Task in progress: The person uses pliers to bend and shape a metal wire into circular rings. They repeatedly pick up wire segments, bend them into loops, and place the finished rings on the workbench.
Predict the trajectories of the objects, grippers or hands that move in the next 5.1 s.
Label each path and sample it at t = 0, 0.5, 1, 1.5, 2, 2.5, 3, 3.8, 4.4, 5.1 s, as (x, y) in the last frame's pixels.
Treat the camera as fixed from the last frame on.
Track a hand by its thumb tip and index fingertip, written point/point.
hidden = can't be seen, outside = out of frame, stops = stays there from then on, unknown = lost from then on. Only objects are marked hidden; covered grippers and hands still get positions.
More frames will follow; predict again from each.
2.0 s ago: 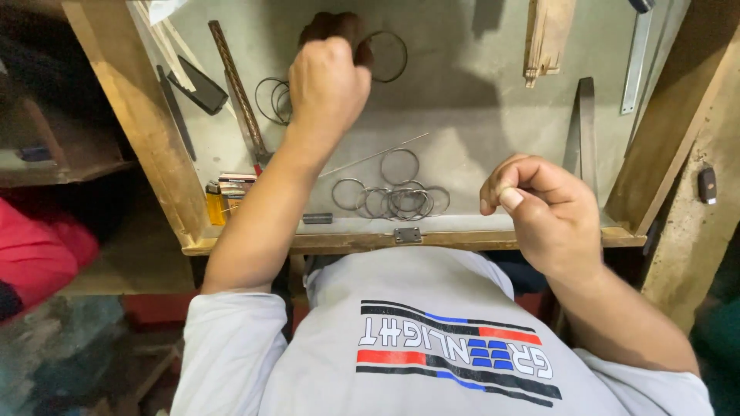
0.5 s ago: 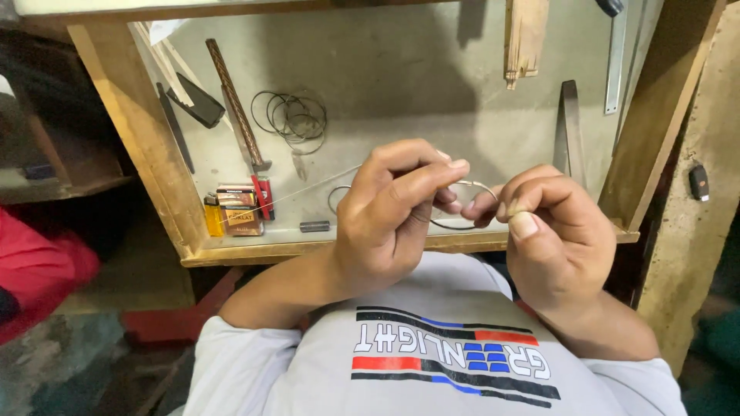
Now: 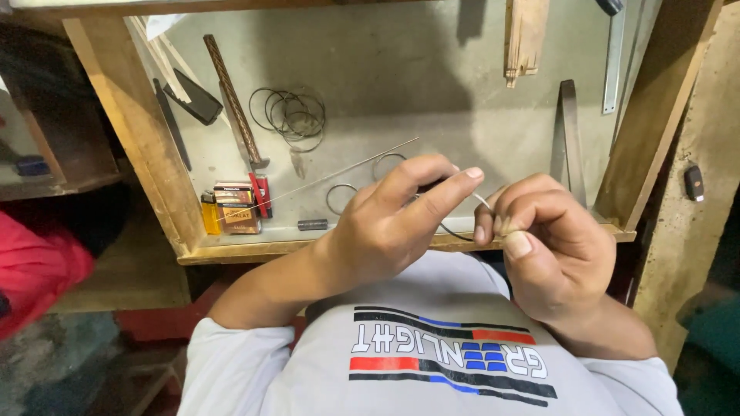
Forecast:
silver metal ring: (465, 215) (460, 257) (454, 273) (449, 275) (456, 277) (456, 274) (454, 267) (460, 256) (303, 164) (279, 146)
left hand: (429, 193)/(471, 176) (458, 219)/(456, 224) (454, 244)/(448, 235) (458, 242)/(446, 237) (462, 243)/(459, 232) (460, 236)/(457, 234) (460, 234)/(450, 227) (457, 221)/(458, 205) (326, 138)/(294, 124) (280, 129)/(264, 123)
right hand: (512, 236)/(509, 234) (516, 224)/(514, 224) (495, 225)/(499, 221) (492, 227)/(500, 223) (501, 214)/(501, 227) (501, 223)/(508, 238) (498, 221)/(506, 232) (485, 214)/(499, 220) (462, 214)/(461, 222) (450, 211)/(447, 217)

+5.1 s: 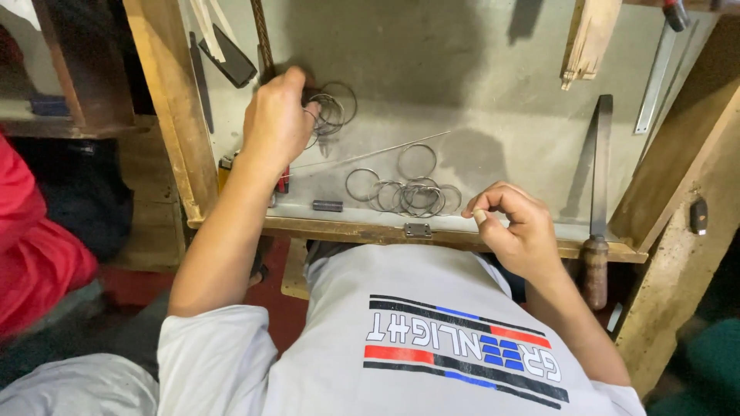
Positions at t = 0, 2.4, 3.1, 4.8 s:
silver metal ring: (310, 125) (266, 93) (458, 236) (426, 210)
left hand: (314, 107)/(299, 99) (292, 17)/(286, 9) (504, 207)/(520, 203) (480, 172)/(487, 174)
right hand: (480, 212)/(476, 218) (481, 196)/(482, 207) (519, 206)/(514, 211) outside

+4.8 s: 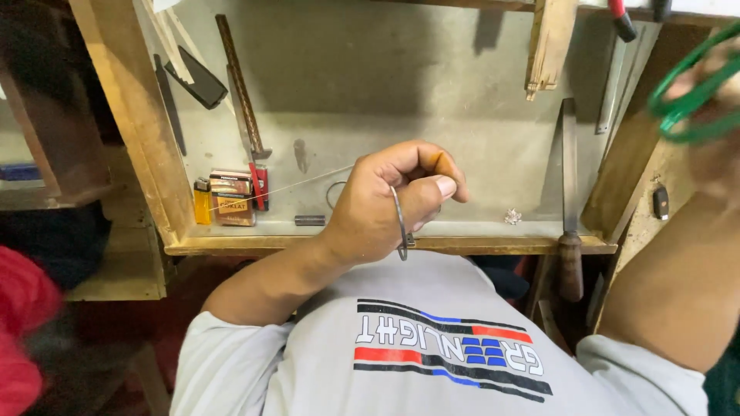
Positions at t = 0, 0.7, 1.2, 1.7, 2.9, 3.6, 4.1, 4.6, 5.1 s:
silver metal ring: (399, 223) (440, 252) (442, 261) (444, 259) (460, 287) (421, 272) (417, 277) stops
green-handled cutting pliers: (700, 90) (553, 207) (574, 217) (578, 220) (499, 277) (503, 291) (511, 302) stops
left hand: (448, 184)/(455, 185) (464, 203)/(470, 199) (480, 212)/(486, 204) (487, 214)/(484, 205) (493, 226)/(491, 209) (488, 236)/(486, 217) (492, 249)/(501, 243) (495, 253)/(505, 245) (492, 255)/(497, 243)
right hand: (699, 113)/(686, 79) (490, 205)/(533, 185) (502, 213)/(562, 182) (502, 227)/(533, 194) (481, 299)/(483, 262) (482, 310)/(481, 285) (494, 322)/(481, 292) (502, 325)/(484, 297) (495, 322)/(480, 293)

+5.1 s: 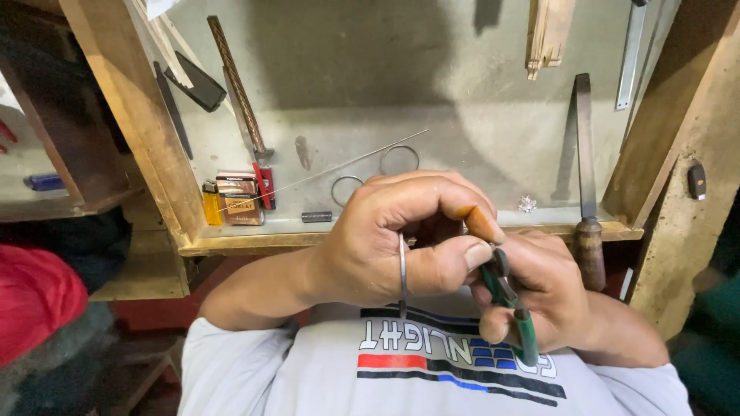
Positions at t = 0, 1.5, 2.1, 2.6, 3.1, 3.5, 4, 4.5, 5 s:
silver metal ring: (402, 275) (415, 285) (409, 280) (404, 278) (407, 282) (406, 281) (407, 280) (408, 277) (402, 274)
left hand: (482, 250)/(489, 237) (482, 244)/(482, 219) (479, 244)/(492, 232) (482, 244)/(494, 240) (482, 250)/(491, 238) (480, 248)/(490, 238) (480, 244)/(490, 234) stops

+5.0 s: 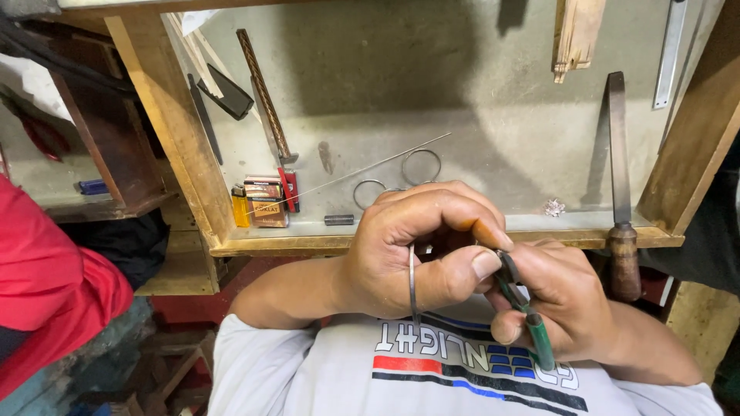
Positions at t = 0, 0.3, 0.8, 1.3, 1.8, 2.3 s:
silver metal ring: (413, 283) (414, 284) (412, 285) (414, 284) (412, 279) (409, 268)
green-handled cutting pliers: (525, 305) (526, 307) (524, 307) (521, 304) (514, 296) (511, 288)
left hand: (490, 254)/(499, 242) (491, 255)/(497, 246) (489, 257)/(496, 246) (489, 254)/(495, 244) (483, 243)/(489, 235) (475, 232)/(484, 225)
right hand: (505, 328)/(492, 292) (505, 330)/(494, 296) (505, 332)/(490, 299) (504, 329)/(488, 293) (494, 311)/(481, 283) (490, 305)/(481, 283)

